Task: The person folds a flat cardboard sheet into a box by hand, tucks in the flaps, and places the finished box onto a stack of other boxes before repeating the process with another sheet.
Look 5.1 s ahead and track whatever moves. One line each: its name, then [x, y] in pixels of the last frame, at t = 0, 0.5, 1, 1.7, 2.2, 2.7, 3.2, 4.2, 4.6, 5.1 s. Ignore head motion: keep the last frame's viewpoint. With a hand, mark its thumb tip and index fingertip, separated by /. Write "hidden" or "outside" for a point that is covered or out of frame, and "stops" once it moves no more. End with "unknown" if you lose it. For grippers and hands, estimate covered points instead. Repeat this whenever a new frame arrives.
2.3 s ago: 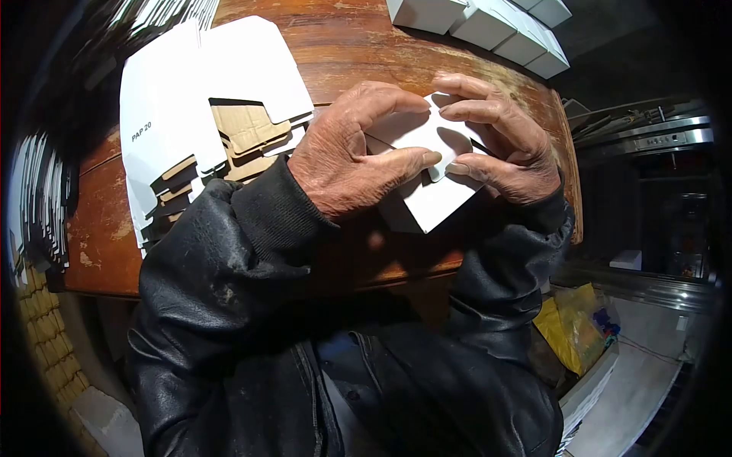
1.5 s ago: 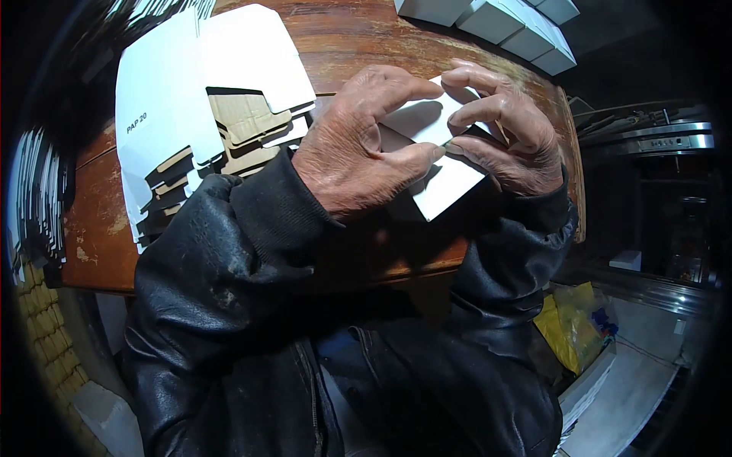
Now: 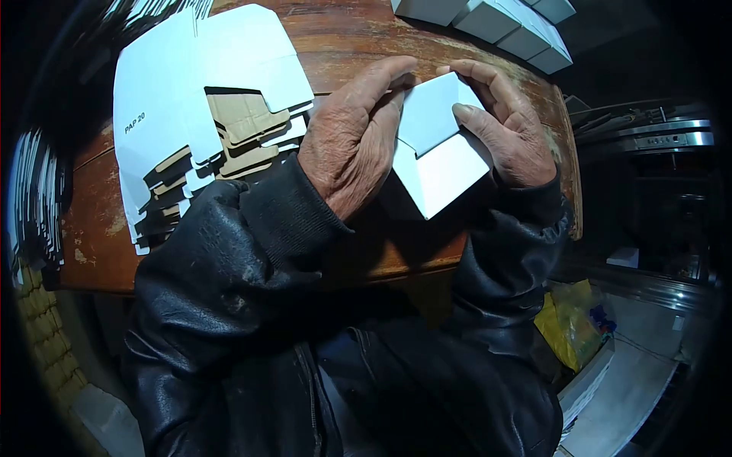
white folded cardboard box: [438, 149] [440, 143] [436, 146] [426, 174] [522, 13] outside outside outside stops
left hand: [397, 98]/[414, 64] [401, 95]/[399, 78] [402, 102]/[410, 87] [395, 89]/[408, 92] [397, 102]/[391, 81] [417, 136]/[413, 104] [423, 149]/[417, 115] [424, 156]/[421, 126] [427, 160]/[423, 131] [425, 161]/[423, 133]
right hand: [462, 108]/[451, 68] [492, 84]/[468, 60] [469, 112]/[449, 69] [476, 248]/[473, 124] [593, 36]/[580, 6] outside outside outside outside outside

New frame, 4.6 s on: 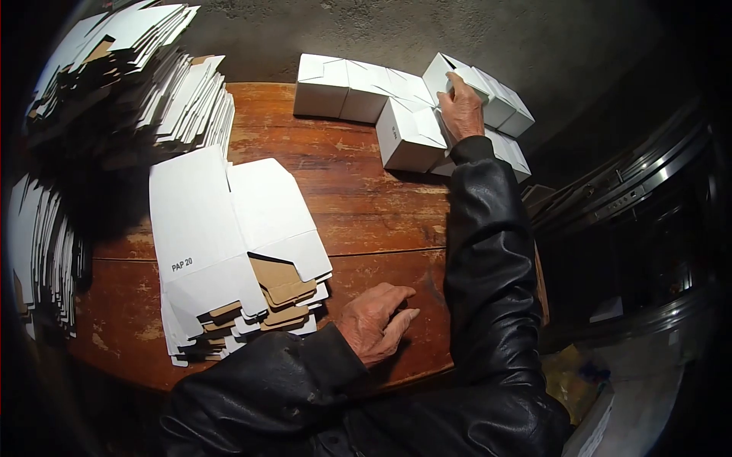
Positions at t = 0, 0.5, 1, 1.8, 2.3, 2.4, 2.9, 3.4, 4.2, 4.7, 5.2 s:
white PAP 20 cardboard box blank: [234, 234] [234, 234] [234, 234] [236, 227] [258, 205] [292, 187] [390, 140] [379, 149] [301, 194] [277, 197] [333, 211]
stack of flat white cardboard blanks: [239, 263] [239, 263] [239, 263] [239, 263] [239, 263] [239, 263] [239, 263] [186, 252] [145, 260] stops
left hand: [414, 314]/[410, 292] [412, 314]/[410, 293] [403, 323]/[397, 321] [385, 344]/[380, 325] [380, 341]/[372, 300] [377, 328]/[364, 284] [387, 327]/[393, 282] [300, 266]/[288, 239] [241, 229]/[258, 188] [203, 205]/[252, 175] [287, 246]/[269, 183]
right hand: [444, 94]/[452, 74] [449, 97]/[450, 83] [290, 257]/[302, 196] [312, 267]/[297, 225] [355, 229]/[338, 195] [379, 220]/[366, 194] [441, 201]/[434, 189] [446, 201]/[428, 187] [374, 246]/[366, 219] [367, 277]/[365, 214] [389, 307]/[402, 230]

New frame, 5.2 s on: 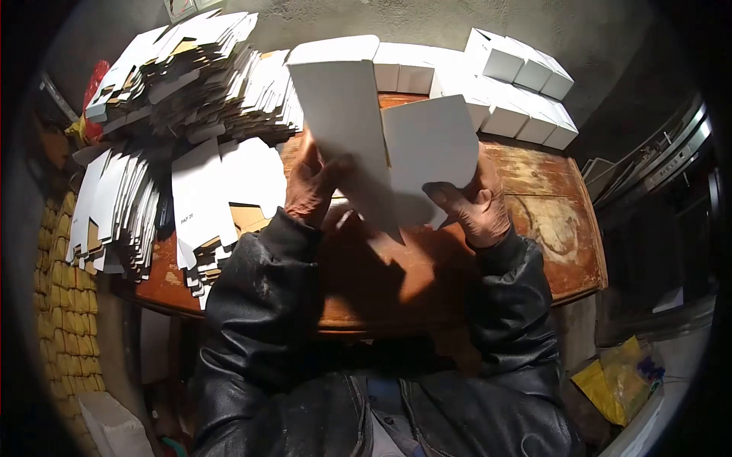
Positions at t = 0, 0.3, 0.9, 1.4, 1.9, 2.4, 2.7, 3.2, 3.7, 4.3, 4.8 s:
white PAP 20 cardboard box blank: [391, 149] [393, 163] [393, 188] [392, 214] [398, 191] [384, 207] [384, 212] [393, 218] [391, 207] [390, 212] [389, 215]
left hand: [351, 156]/[338, 124] [356, 176]/[320, 103] [340, 159]/[330, 106] [396, 177]/[370, 123] [390, 132]/[407, 109] [361, 152]/[364, 132] [367, 158]/[372, 139] [360, 172]/[374, 149] [349, 171]/[358, 143] [363, 175]/[371, 177] [347, 146]/[365, 156]
right hand: [431, 199]/[438, 141] [408, 197]/[433, 137] [430, 197]/[432, 171] [410, 205]/[414, 160] [440, 188]/[453, 138] [421, 191]/[413, 168] [417, 181]/[429, 155] [442, 156]/[433, 141] [427, 162]/[422, 143] [424, 161]/[411, 166] [413, 164]/[403, 158]

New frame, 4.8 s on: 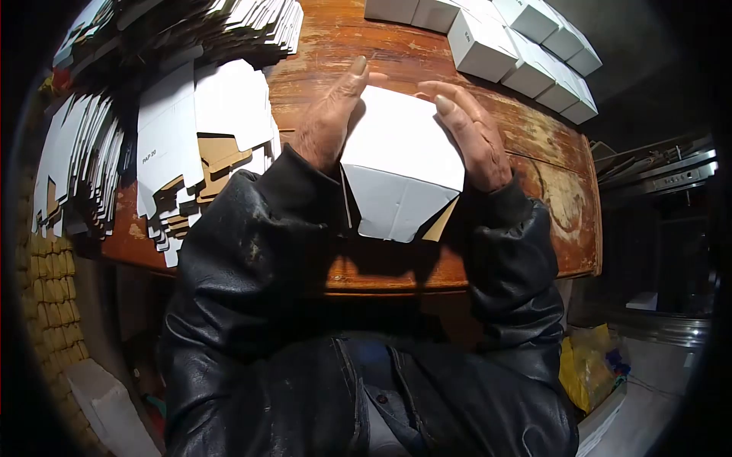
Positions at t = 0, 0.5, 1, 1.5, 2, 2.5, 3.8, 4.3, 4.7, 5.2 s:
white PAP 20 cardboard box blank: [403, 158] [409, 162] [412, 163] [420, 166] [430, 161] [422, 156] stops
left hand: [361, 65]/[377, 83] [366, 85]/[387, 79] [344, 62]/[356, 69] [367, 82]/[390, 61] [413, 135]/[409, 93] [406, 113]/[407, 83] [417, 86]/[411, 92] [416, 93]/[413, 101] [436, 143]/[423, 108] [423, 127]/[413, 57]
right hand: [445, 99]/[427, 92] [472, 72]/[417, 102] [461, 91]/[451, 99] [481, 208]/[473, 134] [446, 169]/[464, 109] [466, 142]/[472, 114] [475, 149]/[481, 131] [456, 165]/[472, 123] [453, 171]/[470, 127] [447, 172]/[465, 126]

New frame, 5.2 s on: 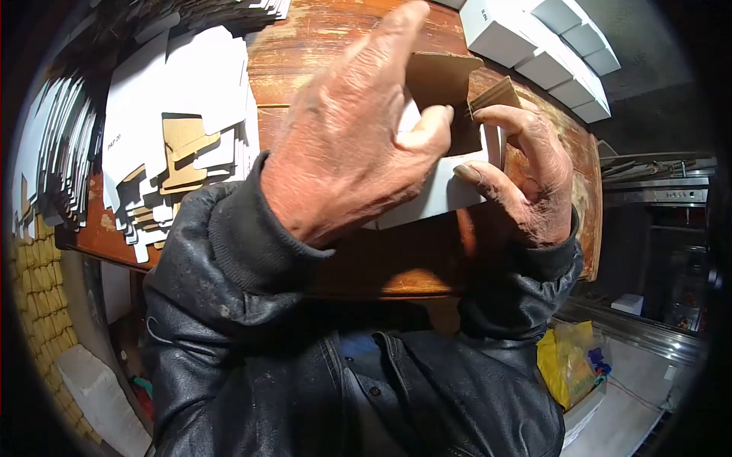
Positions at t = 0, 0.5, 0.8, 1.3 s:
white PAP 20 cardboard box blank: [435, 154] [426, 150] [430, 146] [419, 145]
left hand: [437, 114]/[430, 23] [416, 121]/[414, 37] [416, 138]/[420, 42] [398, 71]/[389, 68]
right hand: [459, 172]/[486, 118] [459, 156]/[485, 103] [458, 148]/[498, 71] [468, 138]/[477, 107]

